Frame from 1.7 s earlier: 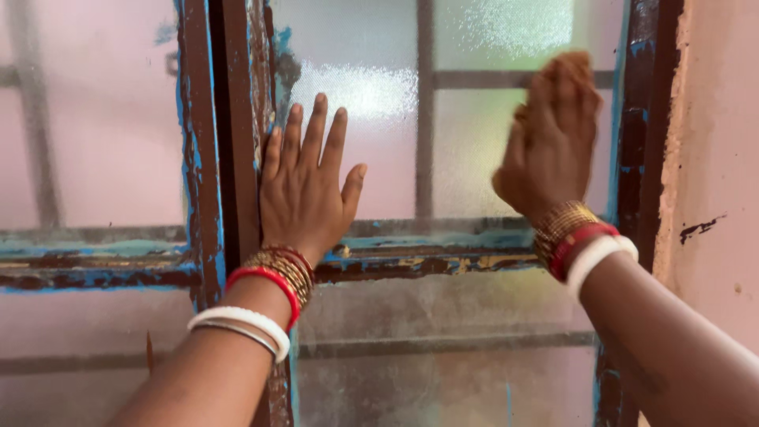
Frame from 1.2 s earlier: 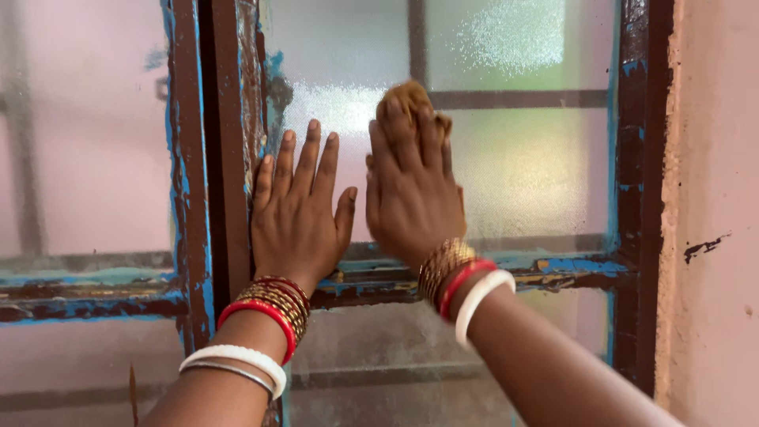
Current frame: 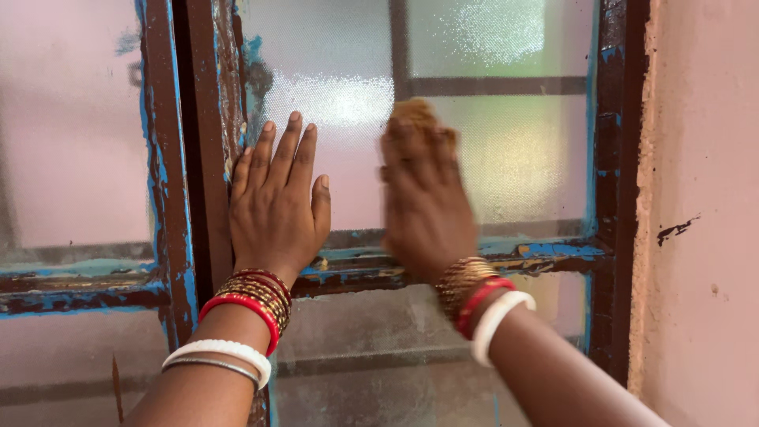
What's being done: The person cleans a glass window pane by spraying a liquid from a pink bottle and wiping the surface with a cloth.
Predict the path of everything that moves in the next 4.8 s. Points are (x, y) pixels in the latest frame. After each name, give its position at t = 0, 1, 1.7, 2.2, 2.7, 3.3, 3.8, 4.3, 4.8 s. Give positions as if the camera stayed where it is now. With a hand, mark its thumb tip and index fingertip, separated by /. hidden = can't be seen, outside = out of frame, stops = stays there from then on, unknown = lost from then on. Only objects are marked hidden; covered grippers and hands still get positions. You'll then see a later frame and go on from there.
tan cloth: (417, 148) (509, 88) (439, 107) (545, 138) (409, 128) (475, 130) (508, 140) (419, 130) (357, 169)
left hand: (321, 178)/(309, 126) (322, 181)/(311, 129) (321, 180)/(309, 128) (322, 181)/(307, 127) (318, 180)/(308, 129) (333, 177)/(306, 128) (326, 179)/(310, 135) (345, 198)/(327, 137) (354, 207)/(351, 151)
right hand: (390, 182)/(385, 128) (477, 115)/(490, 49) (404, 140)/(409, 85) (505, 140)/(560, 91) (383, 163)/(384, 105) (423, 157)/(453, 107) (480, 170)/(486, 103) (370, 149)/(388, 102) (459, 161)/(465, 119)

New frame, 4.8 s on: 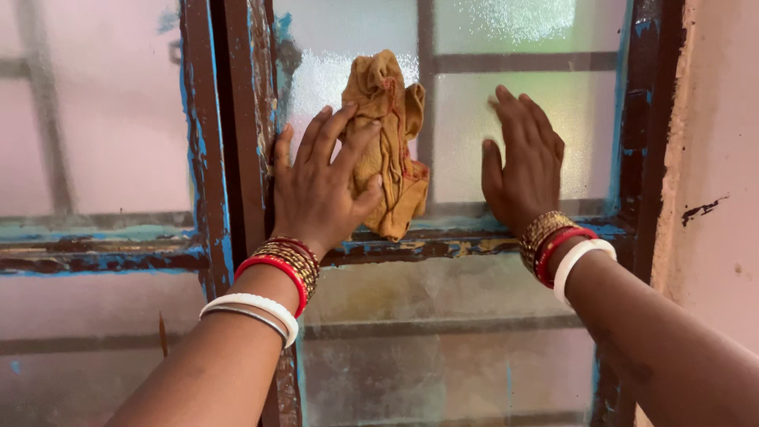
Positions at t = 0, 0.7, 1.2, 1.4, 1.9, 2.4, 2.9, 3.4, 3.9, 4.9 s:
tan cloth: (384, 142) (387, 65) (333, 145) (312, 87) (317, 140) (477, 119) (446, 100) (487, 120) (534, 41) (566, 133)
left hand: (380, 180)/(379, 125) (409, 99)/(410, 49) (352, 171)/(341, 120) (337, 113)/(323, 60) (341, 165)/(326, 115) (496, 146)/(489, 95) (416, 101)/(399, 59) (364, 143)/(344, 87) (354, 147)/(340, 95) (343, 153)/(336, 101)
right hand: (486, 135)/(493, 93) (493, 153)/(490, 113) (494, 152)/(490, 114) (494, 153)/(490, 114) (493, 154)/(491, 116) (497, 144)/(501, 116) (407, 155)/(425, 89) (445, 155)/(462, 108) (494, 67)/(514, 5) (529, 148)/(550, 105)

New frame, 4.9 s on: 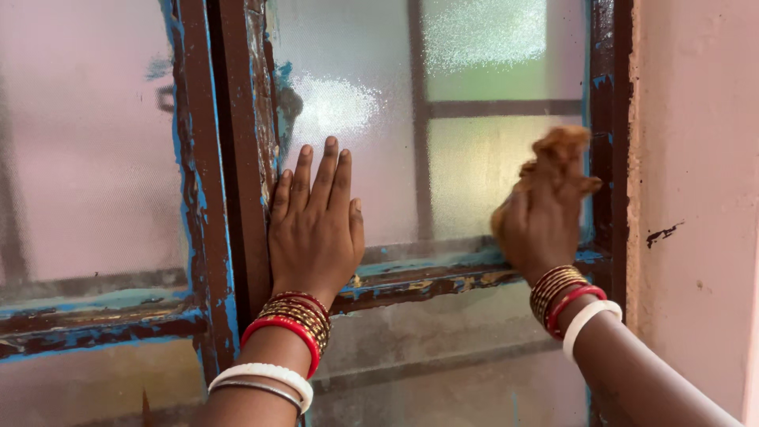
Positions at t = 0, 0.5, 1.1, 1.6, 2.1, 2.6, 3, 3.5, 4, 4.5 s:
tan cloth: (553, 176) (407, 153) (574, 164) (497, 144) (484, 100) (518, 146) (494, 148) (536, 112) (413, 152) (564, 165)
right hand: (521, 189)/(536, 151) (380, 195)/(394, 151) (524, 167)/(556, 133) (477, 182)/(470, 152) (438, 131)/(452, 103) (500, 184)/(494, 145) (452, 186)/(470, 138) (506, 154)/(499, 125) (387, 196)/(404, 141) (529, 185)/(546, 145)

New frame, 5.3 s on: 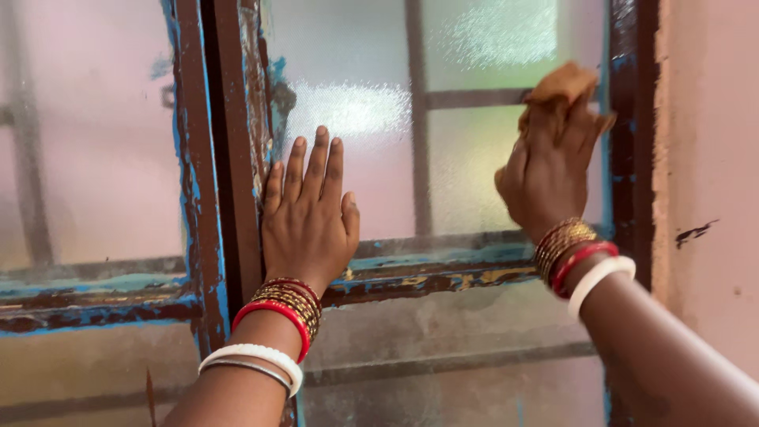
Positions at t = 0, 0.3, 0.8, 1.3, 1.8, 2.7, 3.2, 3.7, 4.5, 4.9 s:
tan cloth: (562, 113) (466, 133) (548, 147) (497, 75) (591, 146) (586, 151) (366, 155) (384, 179) (332, 148) (313, 112)
left hand: (348, 197)/(335, 142) (357, 175)/(338, 126) (358, 140)/(327, 83) (358, 142)/(330, 86) (362, 180)/(340, 124) (352, 185)/(335, 133) (365, 195)/(358, 141) (407, 212)/(385, 172) (372, 188)/(350, 139) (350, 150)/(329, 92)
right hand: (519, 147)/(534, 95) (433, 185)/(441, 136) (507, 178)/(530, 132) (468, 116)/(465, 82) (541, 170)/(561, 136) (539, 169)/(557, 132) (349, 181)/(353, 161) (468, 195)/(458, 154) (482, 189)/(490, 140) (480, 185)/(490, 134)

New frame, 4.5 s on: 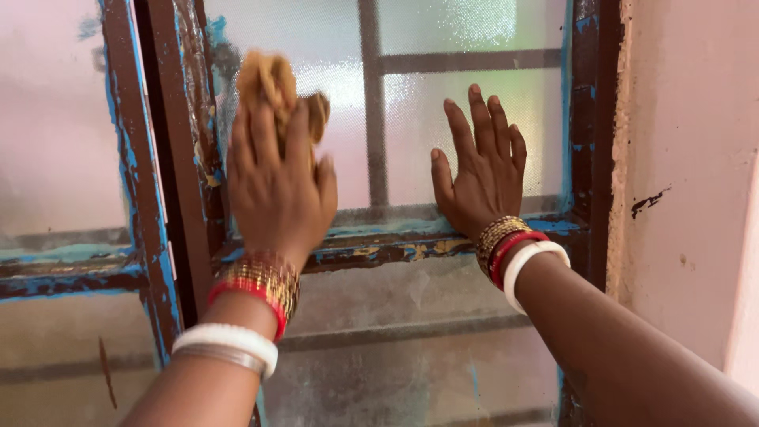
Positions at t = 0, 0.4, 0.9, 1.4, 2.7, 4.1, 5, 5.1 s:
tan cloth: (279, 113) (256, 74) (264, 157) (395, 114) (316, 141) (407, 128) (367, 133) (429, 126)
left hand: (325, 155)/(298, 103) (300, 115)/(271, 52) (300, 200)/(275, 152) (416, 153)/(398, 85) (347, 193)/(329, 137) (422, 184)/(417, 122) (391, 176)/(376, 123) (436, 177)/(434, 123)
right hand: (440, 157)/(448, 105) (438, 153)/(449, 100) (440, 154)/(450, 100) (440, 150)/(451, 100) (447, 152)/(449, 103) (451, 150)/(455, 101) (458, 151)/(459, 100) (458, 150)/(458, 101)

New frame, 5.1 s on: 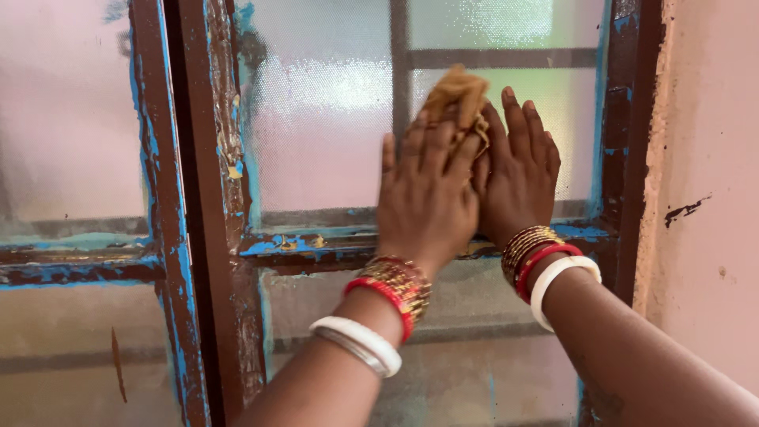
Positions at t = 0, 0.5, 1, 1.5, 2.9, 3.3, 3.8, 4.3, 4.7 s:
tan cloth: (457, 125) (291, 138) (431, 120) (411, 96) (528, 130) (374, 108) (576, 106) (370, 102) (578, 122)
left hand: (461, 178)/(462, 121) (335, 175)/(311, 110) (452, 163)/(443, 108) (367, 99)/(356, 69) (329, 157)/(327, 107) (328, 158)/(324, 111) (333, 161)/(326, 111) (329, 159)/(322, 111) (330, 159)/(320, 110)
right hand: (483, 151)/(486, 100) (487, 152)/(488, 102) (487, 151)/(488, 101) (376, 154)/(395, 87) (491, 167)/(520, 114) (348, 164)/(348, 105) (530, 144)/(559, 92) (356, 156)/(351, 100) (544, 166)/(570, 112)

